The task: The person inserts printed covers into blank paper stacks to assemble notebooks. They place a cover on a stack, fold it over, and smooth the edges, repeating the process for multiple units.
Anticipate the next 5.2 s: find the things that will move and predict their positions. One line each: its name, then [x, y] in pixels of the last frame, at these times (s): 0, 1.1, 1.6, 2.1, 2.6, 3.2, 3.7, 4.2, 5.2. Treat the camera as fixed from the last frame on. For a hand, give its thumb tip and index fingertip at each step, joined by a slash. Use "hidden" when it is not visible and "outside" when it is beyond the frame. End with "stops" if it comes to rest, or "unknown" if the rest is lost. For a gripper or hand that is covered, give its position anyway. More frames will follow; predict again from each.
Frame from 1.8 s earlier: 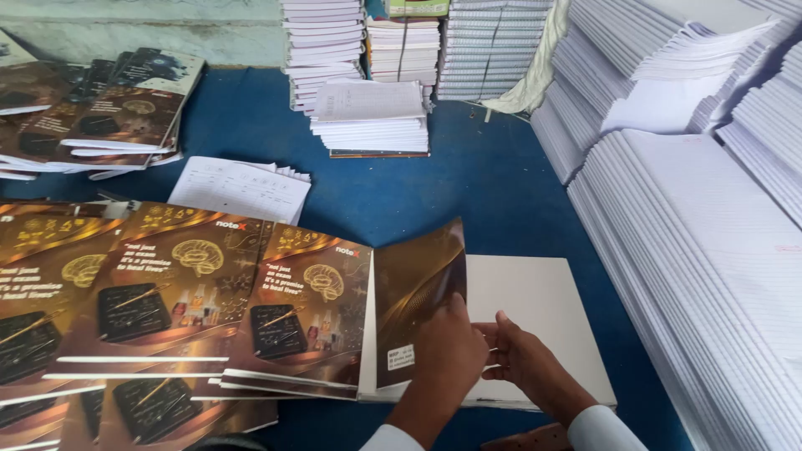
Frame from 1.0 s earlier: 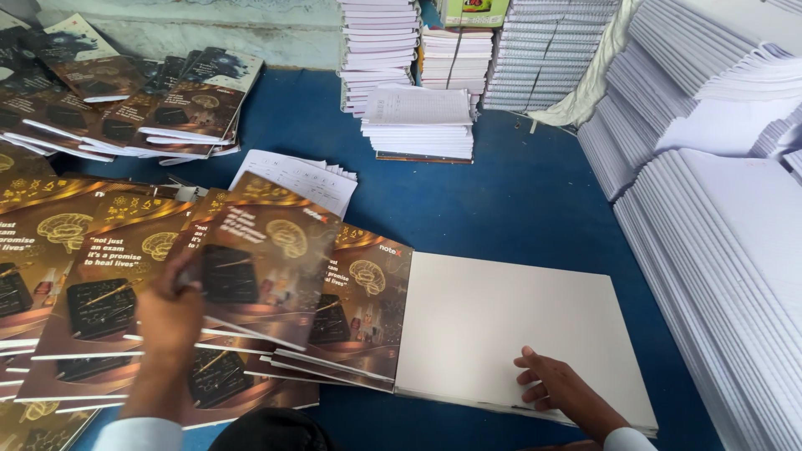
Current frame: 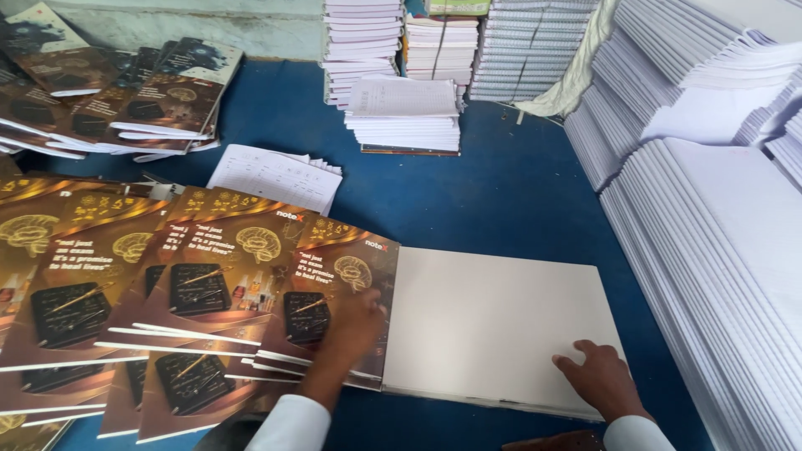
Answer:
brown printed notebook cover: [499, 328] [511, 325] [521, 316] [528, 317] [517, 317] [498, 314] [492, 322] stops
left hand: [383, 309]/[378, 293] [429, 330]/[411, 313] [412, 308]/[388, 298] [413, 308]/[406, 306] [431, 321]/[428, 323] [439, 323]/[433, 311] [439, 320]/[434, 311] [437, 319]/[434, 308] [481, 368]/[457, 320]
right hand: [555, 357]/[578, 351] [607, 351]/[638, 365] [671, 377]/[649, 340] [661, 340]/[673, 345] [598, 297]/[593, 310] [509, 342]/[513, 292] [495, 350]/[500, 307] [491, 352]/[493, 309] [488, 333]/[502, 309]

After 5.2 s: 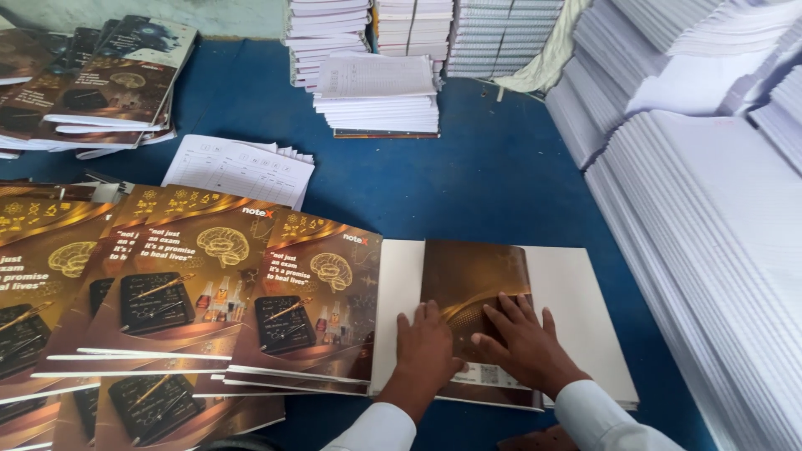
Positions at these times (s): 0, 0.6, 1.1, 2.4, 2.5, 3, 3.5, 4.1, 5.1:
brown printed notebook cover: [476, 321] [459, 320] [456, 320] [461, 323] [458, 323] [458, 323] [459, 321] [435, 301] [314, 297]
brown wooden creasing block: [536, 440] outside [513, 379] [507, 277] [511, 304] [523, 407] [534, 433] stops
left hand: [466, 370]/[439, 320] [451, 374]/[439, 314] [447, 369]/[450, 316] [449, 373]/[455, 318] [449, 372]/[455, 317] [449, 371]/[453, 320] [451, 371]/[445, 317] [514, 366]/[469, 301] [258, 334]/[229, 295]
right hand: [472, 334]/[486, 306] [543, 445]/[539, 430] [530, 381]/[499, 357] [525, 279]/[493, 269] [526, 305]/[503, 293] [540, 417]/[513, 404] [518, 380]/[537, 366] [514, 335]/[484, 347] [580, 343]/[614, 362]

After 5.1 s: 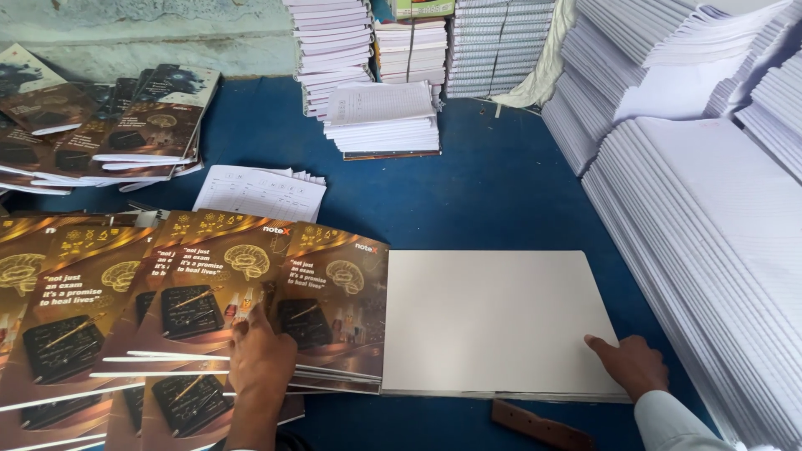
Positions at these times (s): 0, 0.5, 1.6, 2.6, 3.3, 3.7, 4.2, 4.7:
brown printed notebook cover: [499, 321] [499, 321] [504, 319] [506, 319] [521, 309] [502, 307] [490, 300] [477, 307]
left hand: [280, 337]/[253, 304] [382, 327]/[379, 303] [407, 312]/[405, 311] [410, 299]/[417, 316] [414, 318]/[413, 319] [418, 324]/[416, 316] [413, 326]/[411, 309] [411, 318]/[412, 311]
right hand: [584, 338]/[620, 355] [572, 349]/[624, 354] [589, 330]/[622, 353] [616, 334]/[623, 334] [631, 300]/[636, 308] [516, 300]/[514, 294] [484, 299]/[499, 272] [484, 301]/[486, 275]

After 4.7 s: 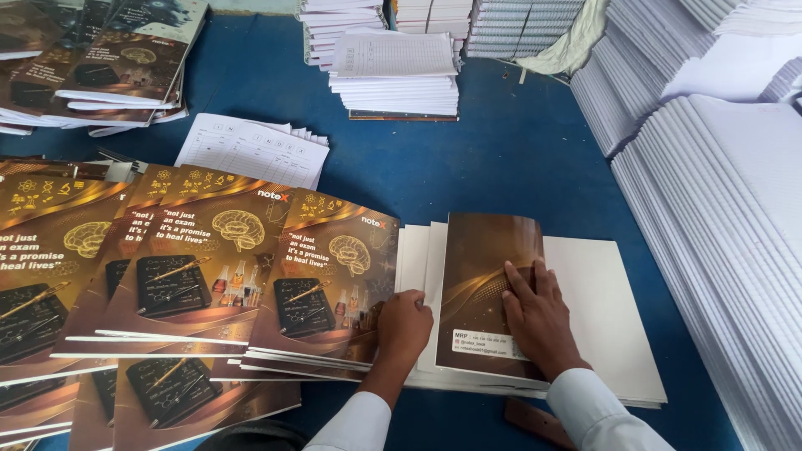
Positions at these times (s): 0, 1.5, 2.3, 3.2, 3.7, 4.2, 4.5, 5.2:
brown wooden creasing block: [539, 421] [539, 421] [539, 421] [534, 375] [541, 330] [543, 250] [538, 237] [547, 363]
left hand: [424, 306]/[424, 298] [421, 308]/[425, 303] [472, 353]/[453, 316] [468, 330]/[475, 291] [471, 327]/[477, 291] [469, 321]/[476, 289] [464, 326]/[475, 290] [477, 309]/[479, 292]
right hand: [506, 294]/[509, 265] [485, 305]/[490, 276] [508, 300]/[509, 303] [552, 383]/[523, 366] [549, 336]/[533, 313] [546, 254]/[540, 232] [543, 240]/[540, 220] [549, 367]/[534, 347]

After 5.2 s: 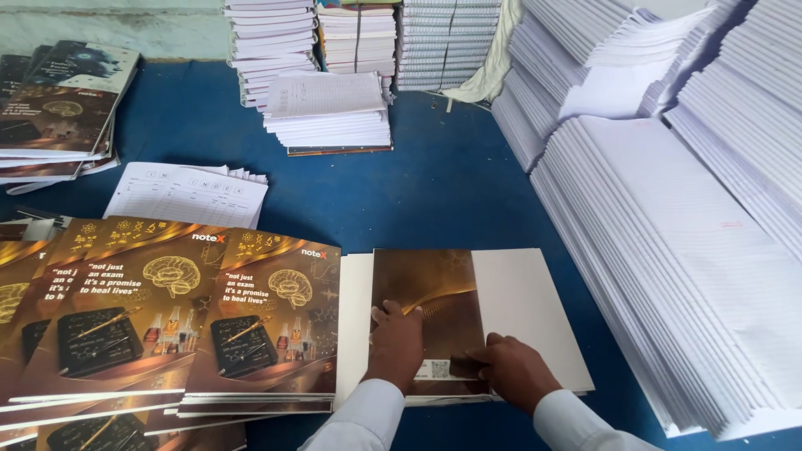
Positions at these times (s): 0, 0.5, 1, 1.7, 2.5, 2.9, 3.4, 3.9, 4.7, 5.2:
brown printed notebook cover: [429, 319] [425, 320] [429, 319] [388, 298] [279, 306] [277, 315] [272, 306] stops
brown printed notebook cover: hidden hidden hidden [481, 336] [481, 336] [481, 336] [481, 336] [454, 323] [461, 302] [419, 297]
brown wooden creasing block: [479, 367] [492, 424] [509, 434] stops
left hand: [413, 324]/[415, 308] [408, 333]/[415, 309] [414, 349]/[404, 296] [436, 335]/[402, 283] [236, 340]/[193, 293] [261, 318]/[219, 280] [359, 351]/[351, 320] [382, 359]/[367, 323] [359, 319]/[356, 311] [377, 327]/[373, 319]
right hand: [480, 370]/[467, 354] [490, 431]/[498, 422] [478, 352]/[490, 335] [466, 320]/[453, 323] [536, 343]/[571, 351] [536, 343]/[581, 344] [539, 344]/[570, 351] [555, 325]/[586, 329] [583, 291]/[579, 297] [494, 283]/[483, 281]

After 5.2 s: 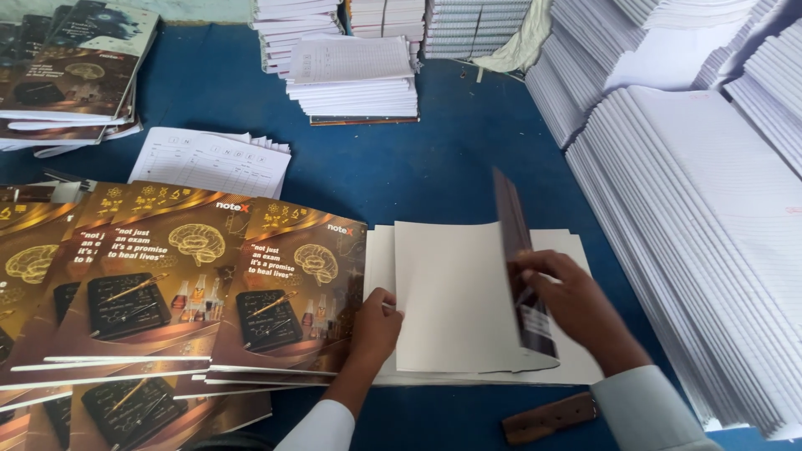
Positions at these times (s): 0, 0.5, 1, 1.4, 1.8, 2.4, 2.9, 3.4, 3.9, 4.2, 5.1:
brown printed notebook cover: [489, 294] [436, 294] [421, 299] [414, 299] [413, 300] [416, 299] [419, 298] [432, 293] [463, 322] [481, 334] [467, 299]
brown wooden creasing block: [549, 418] [549, 418] [549, 418] [549, 418] [549, 418] [549, 418] [549, 418] [549, 418] [549, 418] [544, 429] [504, 314]
left hand: [401, 311]/[397, 304] [397, 313]/[395, 304] [395, 318]/[392, 309] [399, 316]/[395, 313] [397, 316]/[395, 313] [394, 320]/[395, 310] [390, 317]/[392, 307] [430, 345]/[415, 318] [442, 356]/[422, 325] [442, 358]/[420, 321] [436, 332]/[446, 296]
right hand: [531, 272]/[518, 268] [467, 302]/[489, 250] [441, 310]/[465, 262] [436, 311]/[461, 265] [436, 309]/[461, 264] [436, 310]/[460, 266] [435, 312]/[459, 271] [438, 313]/[462, 273] [522, 409]/[534, 389] [542, 429]/[543, 413] [522, 320]/[496, 296]

